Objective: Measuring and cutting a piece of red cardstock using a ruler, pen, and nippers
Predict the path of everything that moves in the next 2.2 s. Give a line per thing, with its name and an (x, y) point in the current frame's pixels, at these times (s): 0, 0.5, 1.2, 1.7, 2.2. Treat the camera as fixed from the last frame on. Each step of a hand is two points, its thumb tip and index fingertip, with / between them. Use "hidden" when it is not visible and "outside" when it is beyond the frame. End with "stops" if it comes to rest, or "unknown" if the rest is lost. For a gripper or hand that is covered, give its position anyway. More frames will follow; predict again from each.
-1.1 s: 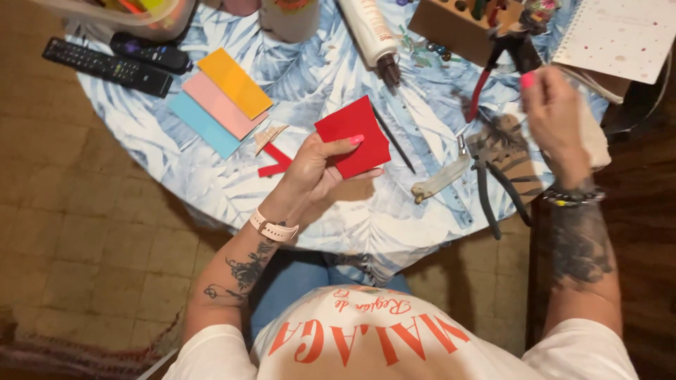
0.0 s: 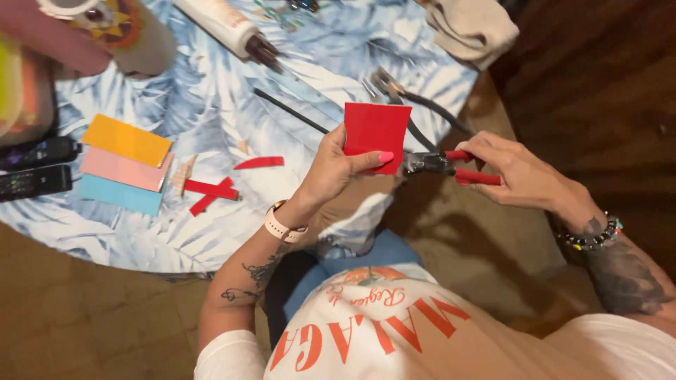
red cardstock piece: (376, 137) (423, 173) (431, 176) (439, 181) (444, 182)
red-handled nippers: (450, 165) (490, 207) (493, 210) (498, 215) (502, 215)
left hand: (386, 155)/(379, 128) (431, 194)/(426, 163) (440, 197)/(433, 168) (447, 202)/(442, 171) (456, 197)/(445, 178)
right hand: (470, 181)/(452, 153) (506, 231)/(492, 203) (509, 233)/(498, 204) (521, 238)/(507, 215) (511, 233)/(512, 219)

